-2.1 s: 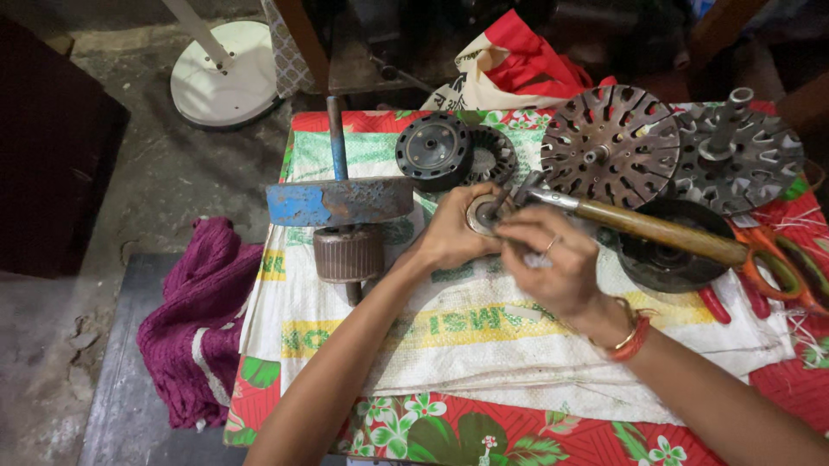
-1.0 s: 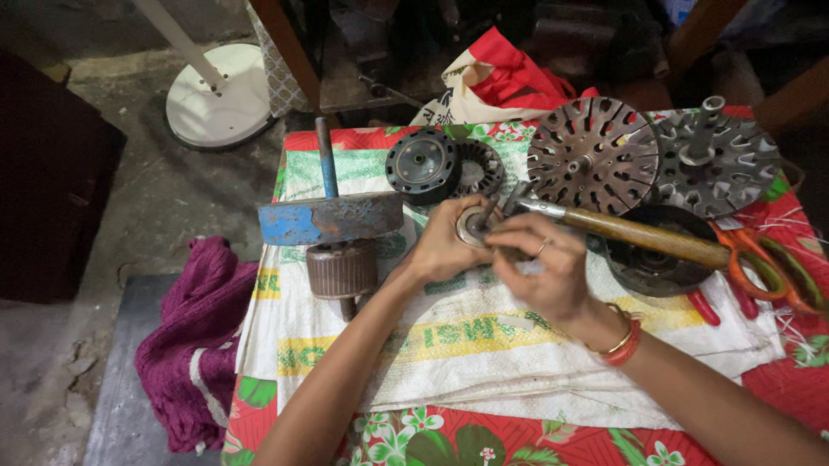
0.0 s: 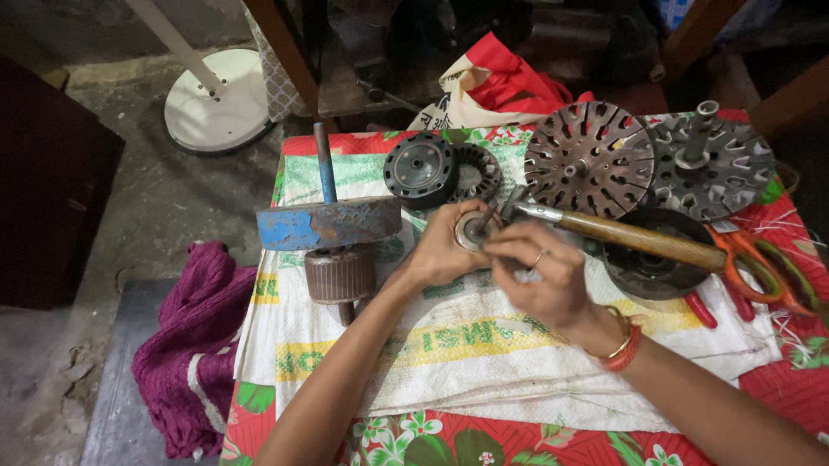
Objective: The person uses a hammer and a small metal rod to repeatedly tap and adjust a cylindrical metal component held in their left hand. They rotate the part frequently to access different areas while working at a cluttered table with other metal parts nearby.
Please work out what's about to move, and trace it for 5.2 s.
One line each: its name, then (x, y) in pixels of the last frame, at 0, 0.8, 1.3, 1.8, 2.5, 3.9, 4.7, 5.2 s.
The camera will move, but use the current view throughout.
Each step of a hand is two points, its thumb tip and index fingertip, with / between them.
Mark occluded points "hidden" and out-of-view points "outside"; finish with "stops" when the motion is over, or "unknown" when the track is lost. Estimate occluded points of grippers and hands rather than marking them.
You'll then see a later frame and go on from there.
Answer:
small thin metal rod: (509, 263) (518, 253) (520, 254) (523, 248) (522, 253) (516, 245) (506, 263) (504, 264)
left hand: (499, 258)/(498, 228) (500, 260)/(500, 229) (496, 258)/(496, 228) (500, 258)/(498, 230) (498, 258)/(497, 228) (507, 249)/(485, 208) (497, 257)/(495, 221) (498, 256)/(494, 220)
right hand: (497, 256)/(494, 247) (503, 245)/(497, 235) (502, 246)/(497, 234) (504, 243)/(502, 231) (505, 242)/(502, 230) (502, 242)/(499, 227) (494, 255)/(492, 245) (494, 256)/(491, 246)

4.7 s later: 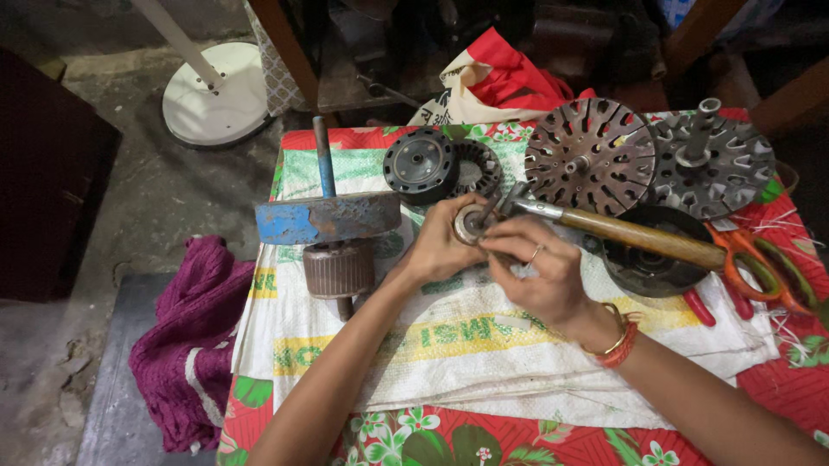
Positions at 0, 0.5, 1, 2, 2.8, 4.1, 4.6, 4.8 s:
small thin metal rod: (505, 259) (503, 260) (517, 247) (521, 246) (509, 257) (517, 243) (496, 268) (507, 258)
left hand: (497, 253)/(495, 217) (497, 252)/(494, 216) (497, 253)/(496, 218) (495, 251)/(494, 219) (495, 255)/(494, 220) (503, 245)/(486, 202) (496, 253)/(497, 222) (495, 257)/(498, 223)
right hand: (494, 251)/(492, 241) (494, 252)/(491, 241) (502, 241)/(497, 229) (504, 239)/(498, 228) (496, 252)/(492, 240) (504, 237)/(499, 223) (487, 261)/(481, 248) (496, 245)/(491, 234)

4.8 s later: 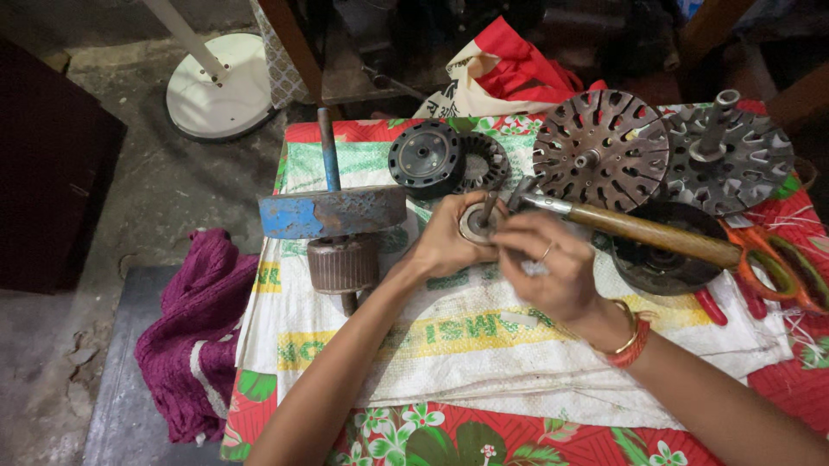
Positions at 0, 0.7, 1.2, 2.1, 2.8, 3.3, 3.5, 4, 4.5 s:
small thin metal rod: (516, 255) (525, 244) (513, 256) (527, 238) (517, 252) (521, 242) (522, 237) (524, 243) (517, 253)
left hand: (503, 254)/(506, 219) (507, 252)/(506, 217) (500, 252)/(505, 218) (508, 251)/(505, 218) (507, 250)/(507, 217) (505, 240)/(494, 195) (509, 248)/(503, 208) stops

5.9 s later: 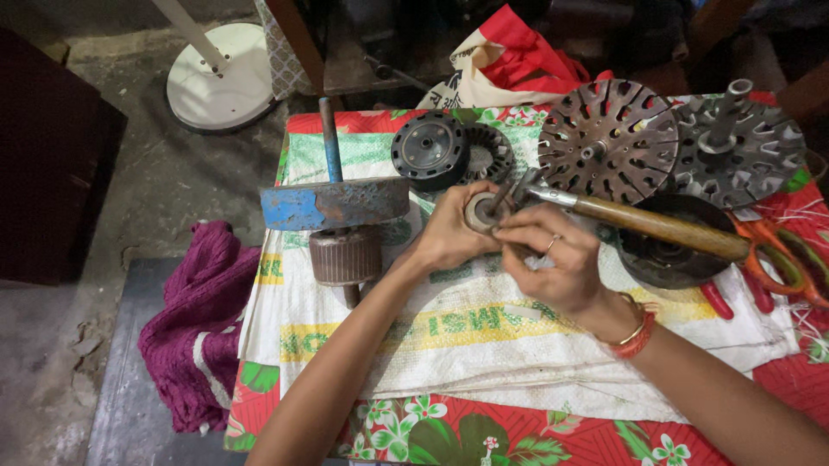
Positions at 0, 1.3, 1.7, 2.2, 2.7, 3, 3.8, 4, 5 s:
small thin metal rod: (519, 249) (534, 241) (529, 239) (536, 229) (523, 242) (530, 241) (526, 242) (526, 242) (534, 226)
right hand: (509, 242)/(507, 233) (519, 234)/(512, 223) (515, 233)/(507, 220) (519, 227)/(515, 213) (510, 239)/(504, 227) (513, 234)/(506, 224) (513, 236)/(507, 224) (513, 235)/(507, 225) (520, 222)/(514, 210)

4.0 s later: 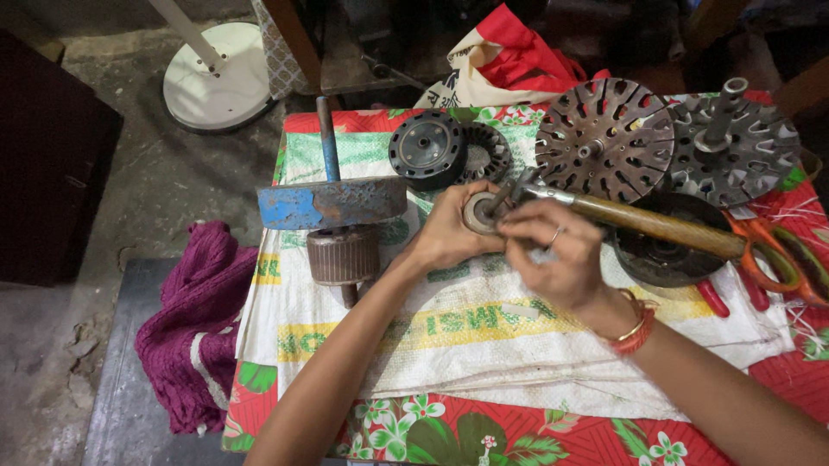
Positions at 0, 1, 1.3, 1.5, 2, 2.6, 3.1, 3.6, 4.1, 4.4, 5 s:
small thin metal rod: (525, 241) (533, 225) (528, 235) (526, 234) (524, 243) (532, 232) (526, 246) (530, 231) (532, 238) (530, 240) (535, 234)
right hand: (512, 234)/(506, 224) (519, 221)/(513, 209) (513, 230)/(507, 220) (511, 228)/(505, 216) (512, 235)/(506, 224) (518, 227)/(511, 214) (513, 239)/(509, 229) (518, 226)/(512, 214) (520, 230)/(512, 221) (519, 233)/(509, 222) (518, 228)/(512, 213)

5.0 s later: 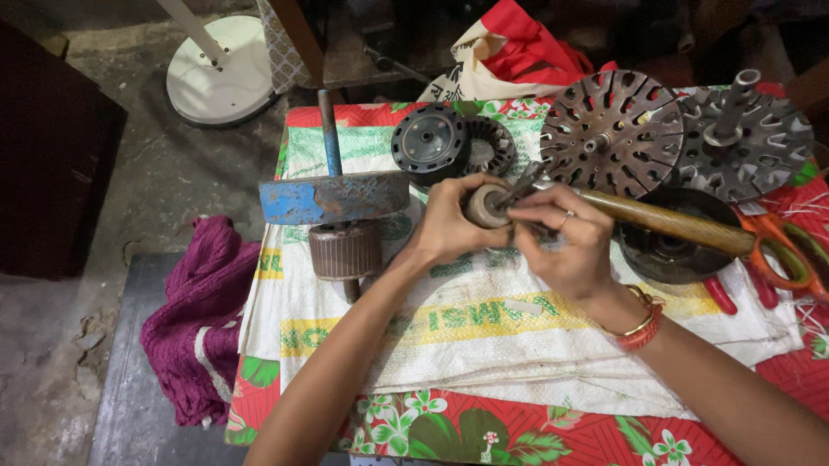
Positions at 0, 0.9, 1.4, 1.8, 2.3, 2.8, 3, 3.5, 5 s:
right hand: (520, 223)/(514, 209) (518, 222)/(510, 209) (514, 228)/(506, 217) (513, 237)/(496, 216) (530, 249)/(503, 224) (525, 250)/(500, 223) (519, 256)/(492, 230) (529, 230)/(511, 211) (511, 225)/(503, 211)

